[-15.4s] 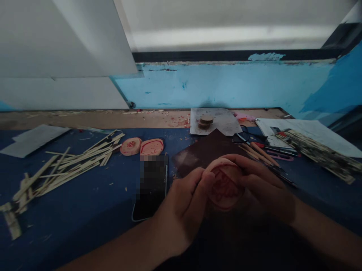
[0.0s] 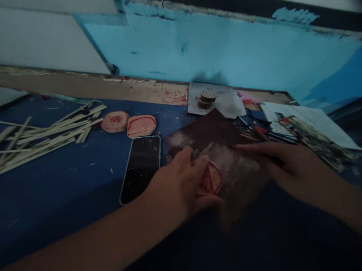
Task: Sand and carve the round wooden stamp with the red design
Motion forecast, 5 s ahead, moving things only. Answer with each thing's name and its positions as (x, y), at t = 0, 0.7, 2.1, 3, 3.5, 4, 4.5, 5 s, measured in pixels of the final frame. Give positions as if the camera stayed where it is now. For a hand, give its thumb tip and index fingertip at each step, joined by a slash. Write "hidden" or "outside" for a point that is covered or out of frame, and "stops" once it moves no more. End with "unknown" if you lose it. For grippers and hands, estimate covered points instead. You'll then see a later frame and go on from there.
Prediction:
round wooden stamp with red design: (208, 179) (210, 179) (200, 150) (210, 194) (215, 205) (218, 206) stops
wooden-handled carving chisel: (253, 152) (218, 161) stops
wooden-handled carving gouge: (265, 137) hidden (272, 137) (251, 153) (244, 156) (228, 157) (224, 158) (222, 157)
left hand: (217, 198)/(206, 164) (213, 175)/(210, 180) (193, 162)/(214, 146) (224, 241)/(217, 171) (227, 247)/(217, 183) (228, 247)/(211, 183) (226, 247)/(212, 184) (225, 243)/(211, 191)
right hand: (254, 158)/(236, 150) (260, 129)/(255, 129) (265, 142)/(261, 140) (252, 141)/(243, 154) (233, 147)/(241, 142) (226, 141)/(225, 133) (224, 143)/(224, 135) (218, 141)/(218, 138)

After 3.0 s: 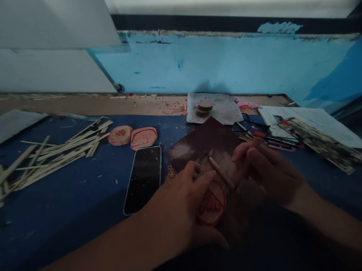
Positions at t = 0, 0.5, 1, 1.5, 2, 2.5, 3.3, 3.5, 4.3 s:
round wooden stamp with red design: (211, 203) (216, 215) (220, 216) (220, 216) (222, 217) (222, 215) (221, 204) (216, 202) (212, 202)
wooden-handled carving gouge: (244, 161) (239, 163) (225, 165) (222, 166) (222, 164) (218, 165) (222, 162) (226, 167) hidden
left hand: (226, 254)/(217, 179) (230, 261)/(218, 191) (231, 261)/(213, 192) (229, 261)/(213, 193) (228, 257)/(213, 200) (229, 257)/(213, 198) (223, 235)/(216, 194) (217, 231)/(216, 193) (219, 218)/(218, 204)
right hand: (245, 149)/(239, 162) (230, 155)/(236, 150) (221, 149)/(220, 142) (220, 151)/(218, 144) (216, 149)/(216, 146) (211, 149)/(210, 148) (222, 138)/(223, 148) (228, 136)/(229, 161) (218, 160)/(219, 184)

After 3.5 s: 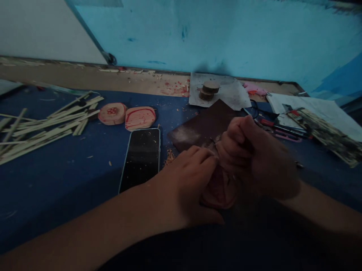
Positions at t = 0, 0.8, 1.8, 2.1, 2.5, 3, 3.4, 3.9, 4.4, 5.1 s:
round wooden stamp with red design: (218, 188) (215, 188) (219, 189) (221, 187) (218, 185) (220, 183) (219, 181) (220, 187) (220, 185) (220, 179)
wooden-handled carving gouge: (238, 151) hidden hidden (233, 146) (224, 148) hidden hidden hidden (222, 149) hidden
left hand: (218, 216)/(218, 179) (221, 204)/(221, 190) (226, 209)/(225, 177) (230, 213)/(217, 171) (230, 204)/(218, 175) (224, 210)/(218, 170) (226, 210)/(219, 167) (234, 197)/(218, 178) (231, 199)/(218, 171) (227, 204)/(214, 171)
right hand: (245, 114)/(242, 145) (234, 141)/(231, 169) (233, 136)/(229, 150) (223, 140)/(218, 125) (218, 139)/(214, 133) (220, 133)/(216, 131) (231, 141)/(226, 133) (212, 137)/(208, 133) (217, 136)/(212, 134) (229, 136)/(221, 126)

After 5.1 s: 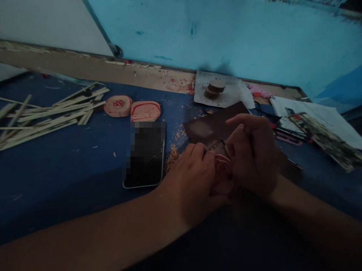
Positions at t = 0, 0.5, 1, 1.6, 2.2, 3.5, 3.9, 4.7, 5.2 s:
wooden-handled carving gouge: hidden hidden hidden (216, 144) (254, 144) (256, 145) (255, 149) (236, 145) (250, 140)
left hand: (227, 200)/(216, 168) (227, 200)/(216, 171) (228, 199)/(217, 170) (227, 200)/(216, 169) (222, 206)/(232, 165) (235, 214)/(210, 172) (234, 213)/(211, 172) (233, 204)/(214, 179) (229, 203)/(213, 177)
right hand: (234, 134)/(228, 124) (225, 134)/(219, 122) (217, 137)/(210, 130) (211, 144)/(204, 130) (248, 126)/(249, 119) (246, 131)/(258, 135) (245, 132)/(253, 137) (228, 128)/(236, 127) (241, 123)/(250, 122)

